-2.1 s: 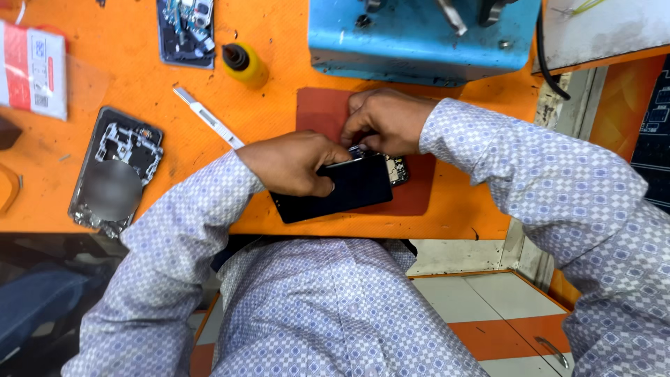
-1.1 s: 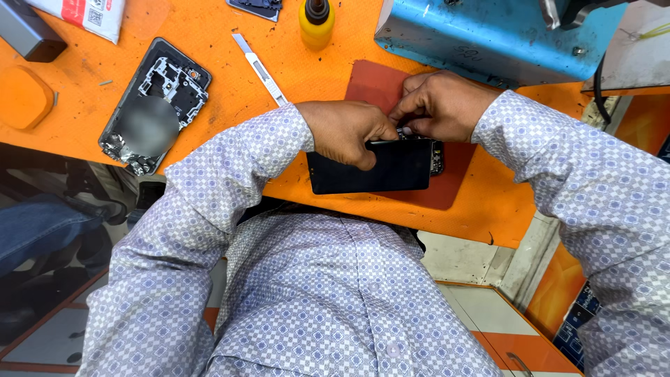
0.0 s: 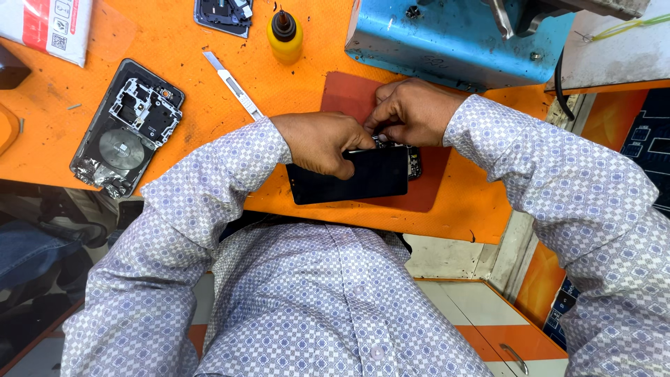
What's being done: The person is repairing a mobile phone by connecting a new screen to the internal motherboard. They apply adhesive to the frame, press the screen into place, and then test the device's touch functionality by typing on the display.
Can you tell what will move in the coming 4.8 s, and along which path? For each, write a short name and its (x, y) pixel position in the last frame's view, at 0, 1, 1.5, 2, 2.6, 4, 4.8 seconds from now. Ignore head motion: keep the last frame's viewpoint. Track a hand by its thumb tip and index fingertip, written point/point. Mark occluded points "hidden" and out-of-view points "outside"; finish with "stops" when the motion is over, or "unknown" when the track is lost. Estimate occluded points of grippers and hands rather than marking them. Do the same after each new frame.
left hand: (347, 175)/(366, 168) (347, 175)/(363, 169) (347, 176)/(365, 170) (347, 176)/(364, 169) (347, 176)/(363, 171) (350, 171)/(367, 162) (271, 175)/(260, 152)
right hand: (384, 140)/(367, 133) (383, 141)/(367, 135) (383, 141)/(367, 134) (382, 140)/(367, 133) (382, 133)/(368, 130) (377, 204)/(360, 139) (388, 198)/(393, 128)

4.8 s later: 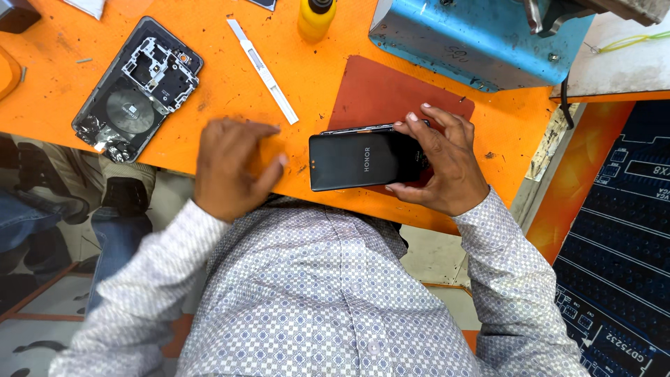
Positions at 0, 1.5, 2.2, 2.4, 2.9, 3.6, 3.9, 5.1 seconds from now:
Honor phone with loose black screen: (368, 158) (387, 141) (349, 117) (346, 112) (340, 116) (316, 114) (313, 82) (268, 69)
left hand: (282, 155)/(274, 129) (363, 190)/(366, 110) (283, 110)/(361, 98) (303, 126)/(358, 98) (322, 136)/(358, 81) (267, 114)/(356, 68) (255, 86)/(361, 57) (207, 81)/(317, 36)
right hand: (392, 191)/(409, 118) (401, 188)/(457, 98) (356, 171)/(426, 91) (349, 168)/(423, 91) (340, 173)/(413, 100) (413, 172)/(434, 147) (402, 181)/(422, 158) outside

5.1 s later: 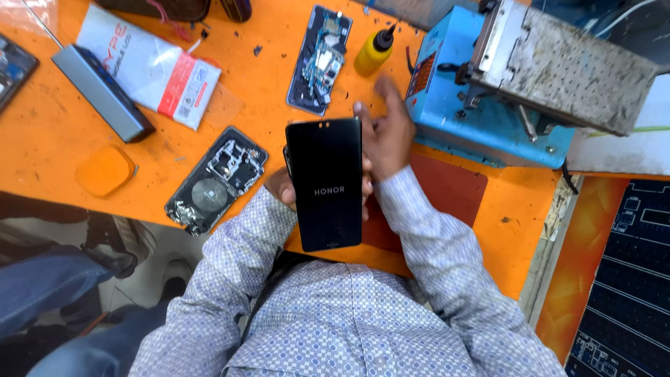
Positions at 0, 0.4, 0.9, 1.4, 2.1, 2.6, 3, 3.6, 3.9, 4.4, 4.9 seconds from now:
Honor phone with loose black screen: (328, 185) (307, 173) (286, 166) (269, 172) (285, 178) (297, 171) (307, 176) (324, 181) (330, 191) (338, 203) (371, 225)
white utility knife: (317, 193) (317, 193) (317, 193) (317, 193) (317, 193) (317, 193) (317, 193) (317, 193) (346, 183) (399, 166) (405, 165)
small metal blade: hidden hidden hidden (344, 196) hidden hidden (415, 174) (448, 153) hidden hidden hidden
left hand: (285, 199)/(363, 157) (259, 186)/(339, 138) (235, 181)/(321, 140) (217, 190)/(306, 144) (231, 190)/(323, 150) (247, 176)/(332, 142) (257, 182)/(334, 134) (286, 190)/(353, 142) (292, 199)/(355, 144) (300, 211)/(372, 159) (333, 226)/(412, 192)
right hand: (361, 105)/(381, 84) (360, 220)/(362, 205) (340, 212)/(340, 191) (352, 198)/(352, 187) (339, 206)/(331, 192) (340, 199)/(335, 183) (408, 176)/(410, 174) (440, 155)/(445, 151) (363, 178)/(357, 153) (404, 192)/(415, 178) (445, 256)/(450, 251)

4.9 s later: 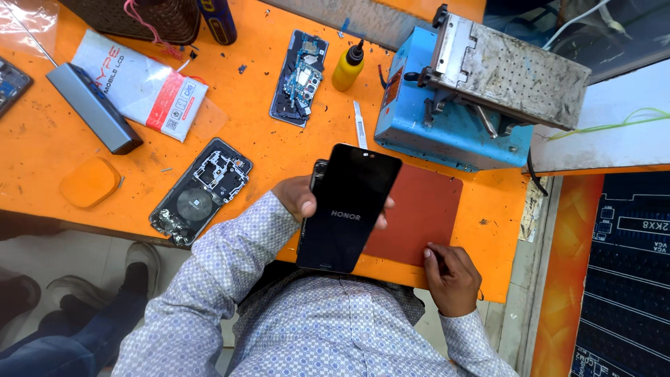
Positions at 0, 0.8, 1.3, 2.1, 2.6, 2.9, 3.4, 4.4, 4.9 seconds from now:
Honor phone with loose black screen: (347, 209) (368, 217) (377, 213) (373, 217) stops
left hand: (310, 209)/(384, 180) (335, 213)/(403, 203) (353, 208)/(391, 194) (344, 215)/(411, 196) (343, 217)/(410, 202) (342, 219)/(408, 205) (343, 215)/(385, 202) (339, 215)/(398, 204) (343, 213)/(408, 209)
right hand: (429, 251)/(432, 246) (445, 232)/(446, 226) (450, 166)/(447, 161) (414, 166)/(410, 166) (417, 169)/(416, 174) (417, 170)/(417, 175) (449, 150)/(447, 168) (413, 170)/(396, 161) (410, 170)/(394, 158)

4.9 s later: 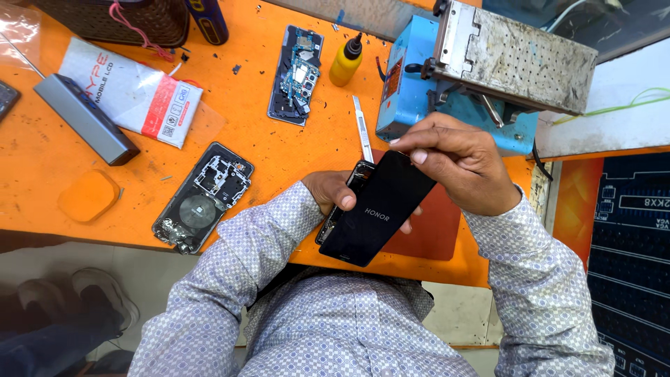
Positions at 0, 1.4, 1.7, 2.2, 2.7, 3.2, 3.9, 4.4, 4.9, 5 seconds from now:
Honor phone with loose black screen: (377, 208) (378, 210) (378, 209) (378, 209) (377, 209) (377, 209) (373, 194) (372, 184) (373, 178) (373, 178)
left hand: (349, 204)/(413, 197) (349, 206)/(413, 198) (347, 206)/(413, 196) (350, 204)/(415, 191) (351, 205)/(415, 191) (350, 203)/(414, 191) (340, 190)/(410, 173) (344, 183)/(404, 150) stops
right hand: (415, 157)/(398, 145) (420, 154)/(409, 150) (420, 157)/(406, 151) (424, 159)/(413, 153) (424, 158)/(413, 155) (425, 158)/(414, 154) (474, 179)/(467, 169) (430, 268)/(443, 242) (411, 285)/(412, 279) (405, 269)/(406, 264)

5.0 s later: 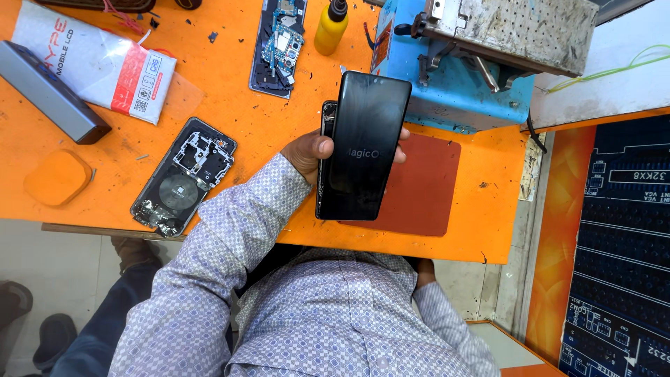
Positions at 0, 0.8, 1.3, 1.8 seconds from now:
right hand: (400, 244)/(400, 240) (410, 205)/(409, 200) (403, 199)/(401, 193) (391, 216)/(391, 211)

